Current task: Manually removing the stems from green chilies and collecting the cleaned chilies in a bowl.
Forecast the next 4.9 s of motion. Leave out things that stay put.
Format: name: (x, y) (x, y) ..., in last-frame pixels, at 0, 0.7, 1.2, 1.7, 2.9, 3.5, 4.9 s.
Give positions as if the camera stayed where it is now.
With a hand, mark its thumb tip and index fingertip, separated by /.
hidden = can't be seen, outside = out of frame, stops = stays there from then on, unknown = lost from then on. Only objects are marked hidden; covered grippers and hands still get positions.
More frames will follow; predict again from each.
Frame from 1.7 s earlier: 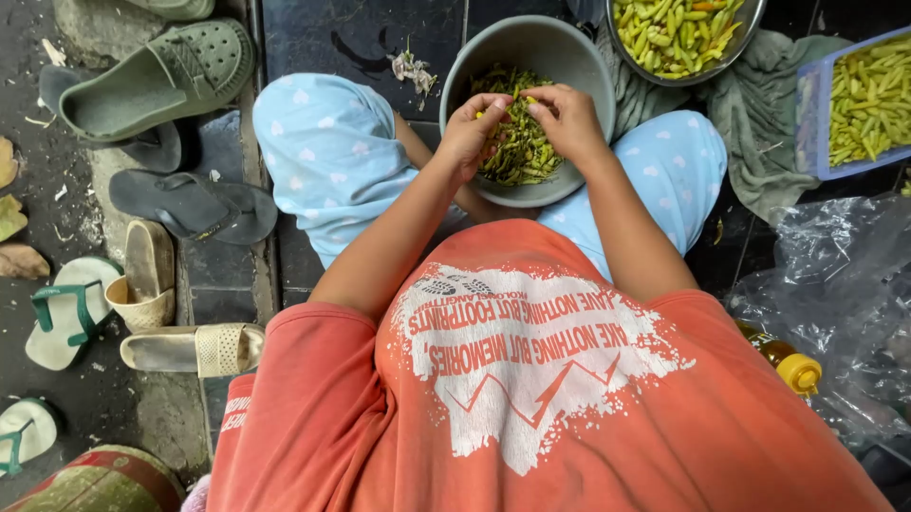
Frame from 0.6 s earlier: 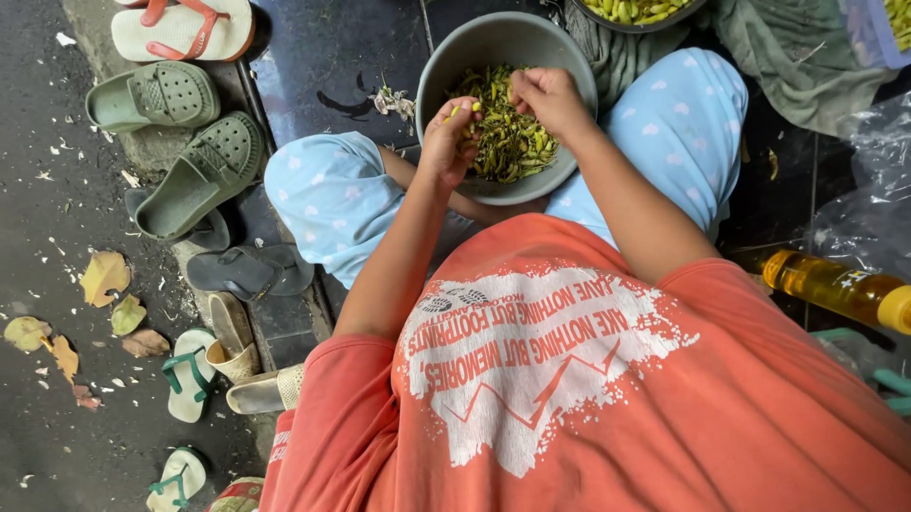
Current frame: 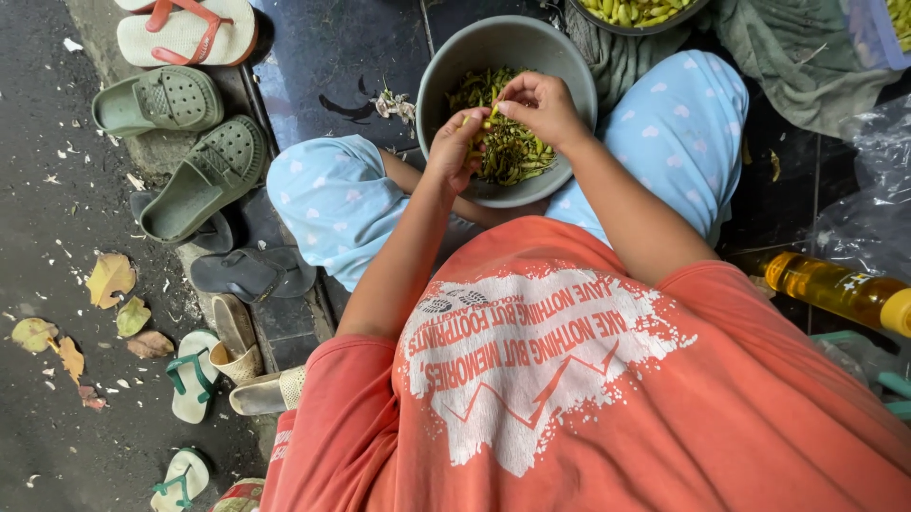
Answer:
handful of green chilies: (477, 131) (492, 88) hidden hidden hidden hidden hidden
handful of green chilies: hidden hidden hidden hidden (501, 109) (418, 105) (427, 132)
left hand: (480, 111)/(487, 112) (498, 61)/(503, 63) outside unknown
right hand: (496, 105)/(499, 100) (516, 119)/(522, 117) (529, 127)/(541, 126) (525, 90)/(519, 90) (504, 100)/(507, 100) (501, 163)/(462, 115) (480, 123)/(481, 119)

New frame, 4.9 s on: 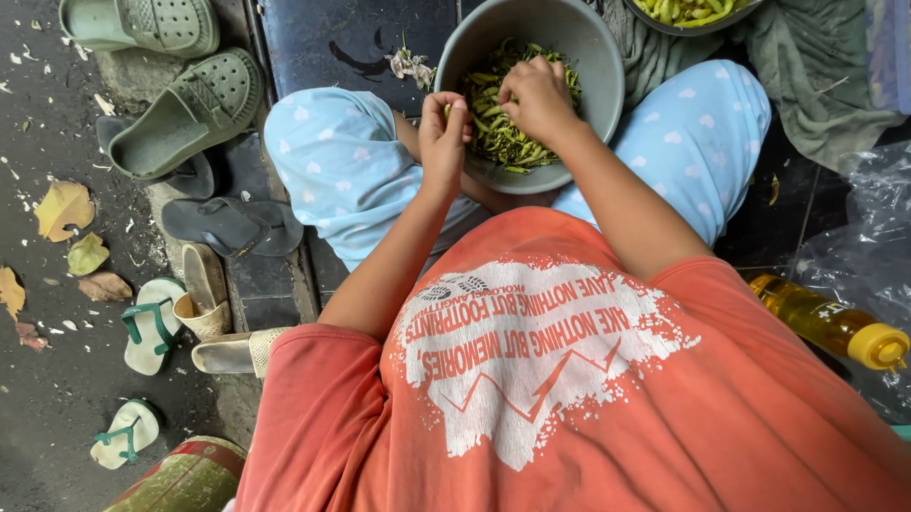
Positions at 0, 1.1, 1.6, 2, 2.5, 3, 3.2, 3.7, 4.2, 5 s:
handful of green chilies: (448, 111) (487, 80) (482, 80) (456, 91) (481, 59) (466, 73) (462, 77) (446, 77) (484, 83) (471, 85)
left hand: (460, 102)/(461, 105) (513, 77)/(515, 76) (481, 65)/(495, 74) (475, 83)/(469, 80) (508, 51)/(506, 44) (487, 62)/(486, 54) (478, 65)/(476, 58) (437, 55)/(442, 57) (507, 77)/(498, 67) (474, 67)/(472, 60)
right hand: (499, 109)/(502, 105) (514, 84)/(518, 78) (509, 89)/(511, 85) (482, 78)/(482, 73) (516, 47)/(520, 48) (506, 58)/(513, 64) (498, 55)/(505, 65) (500, 101)/(511, 87) (509, 79)/(510, 77) (520, 76)/(523, 89)

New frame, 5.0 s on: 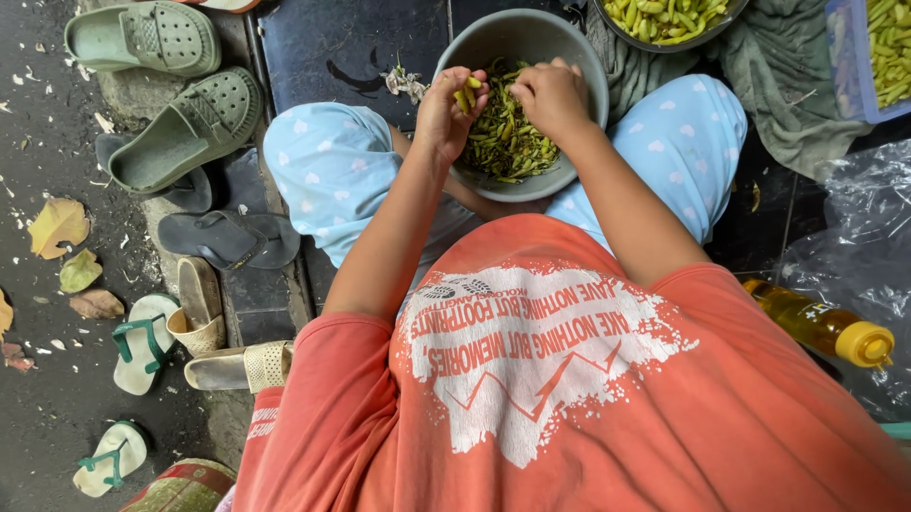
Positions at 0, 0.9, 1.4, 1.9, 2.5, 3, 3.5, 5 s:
handful of green chilies: (464, 97) (475, 100) (472, 102) (462, 91) (465, 85) (422, 87) (452, 117) (483, 129)
left hand: (467, 80)/(465, 73) (494, 90)/(498, 94) (488, 90)/(494, 85) (490, 84)/(482, 79) (488, 75)/(486, 77) (433, 69)/(433, 71) (458, 97)/(456, 90) (504, 117)/(504, 117)
right hand: (510, 89)/(514, 101) (503, 96)/(504, 97) (508, 93)/(511, 101) (500, 103)/(499, 94) (495, 76)/(498, 81) (509, 49)/(499, 65) (495, 87)/(495, 83) (506, 109)/(503, 102)

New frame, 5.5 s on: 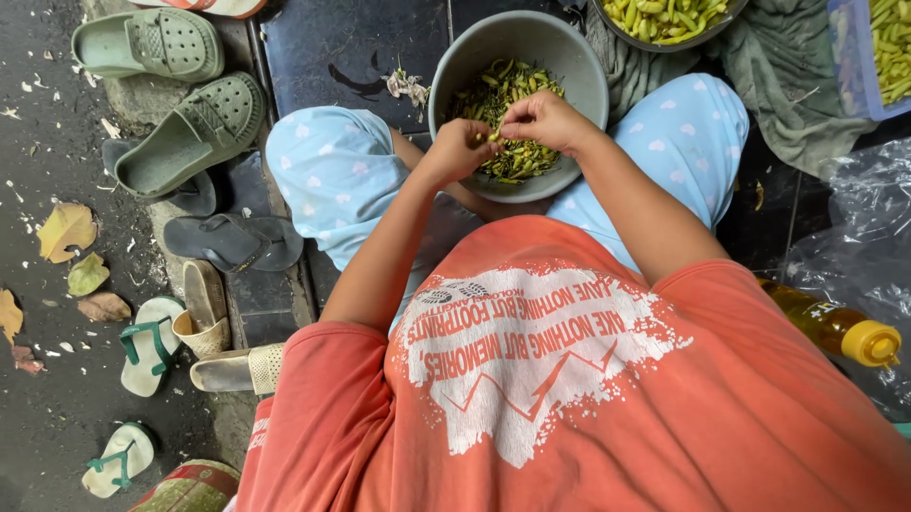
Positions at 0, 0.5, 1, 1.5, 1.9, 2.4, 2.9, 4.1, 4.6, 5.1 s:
handful of green chilies: (488, 138) (479, 121) (476, 119) (473, 116) (477, 111) (470, 98) (473, 102) (464, 115) (445, 124) (466, 131)
left hand: (501, 145)/(499, 150) (501, 118)/(481, 133) (498, 111)/(480, 122) (480, 105)/(490, 97) (500, 99)/(493, 99) (494, 88)/(486, 90) (488, 94)/(483, 81) (472, 100)/(469, 98) (448, 90)/(453, 99) (473, 106)/(473, 103)
right hand: (499, 131)/(500, 132) (534, 69)/(536, 78) (505, 98)/(516, 102) (529, 128)/(527, 128) (507, 101)/(506, 97) (503, 95)/(504, 93) (512, 108)/(511, 105) (517, 172)/(526, 104) (515, 124)/(494, 94) (516, 114)/(504, 105)

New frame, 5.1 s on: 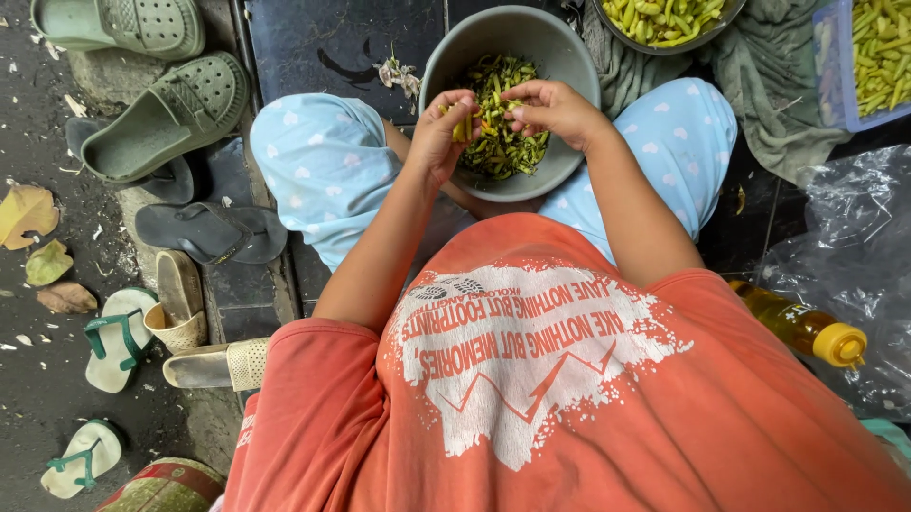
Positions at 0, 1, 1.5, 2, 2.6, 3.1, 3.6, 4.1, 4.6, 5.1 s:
handful of green chilies: (461, 125) (482, 107) (458, 119) (480, 105) (462, 114) (460, 112) (465, 102) (479, 98) (466, 98) (459, 110)
left hand: (470, 99)/(469, 97) (508, 107)/(504, 107) (469, 101)/(478, 86) (500, 96)/(501, 93) (472, 81)/(467, 87) (473, 99)/(462, 95) (461, 76)/(467, 79) (501, 86)/(499, 82) (490, 84)/(493, 84) (475, 82)/(470, 79)
right hand: (512, 110)/(500, 100) (507, 94)/(509, 96) (493, 118)/(512, 114) (506, 90)/(508, 90) (496, 122)/(498, 118) (501, 113)/(504, 112) (497, 129)/(500, 133) (509, 78)/(508, 72) (501, 99)/(521, 117) (509, 83)/(513, 85)

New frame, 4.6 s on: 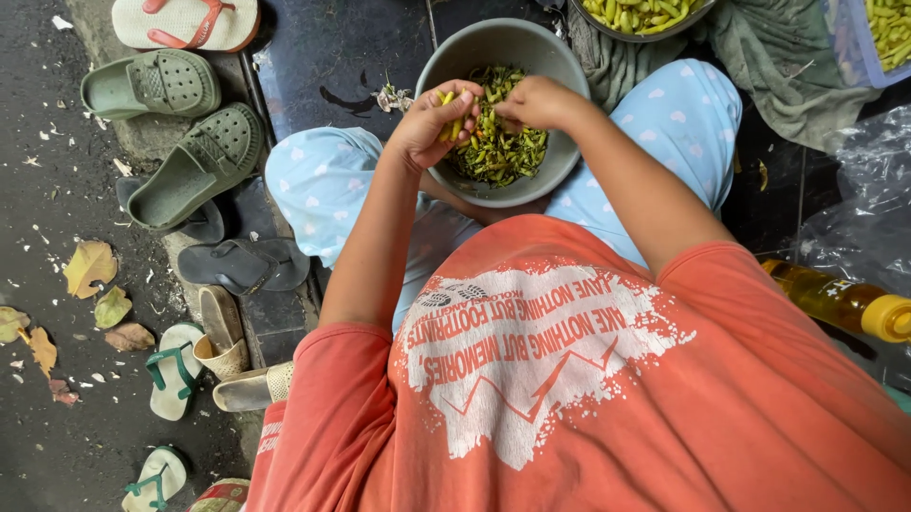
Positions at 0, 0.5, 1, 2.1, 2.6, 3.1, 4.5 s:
handful of green chilies: (451, 114) (451, 125) (449, 103) (470, 115) (466, 126) (449, 128) (404, 102)
left hand: (473, 98)/(476, 97) (462, 97)/(458, 94) (475, 93)/(471, 94) (494, 107)/(494, 110) (481, 131)/(481, 133) (462, 102)/(459, 102) (429, 88)/(421, 84)
right hand: (491, 109)/(513, 123) (497, 92)/(500, 93) (476, 83)/(478, 81) (493, 93)/(494, 86) (487, 96)/(495, 101) (501, 100)/(507, 96) (500, 90)/(503, 99)

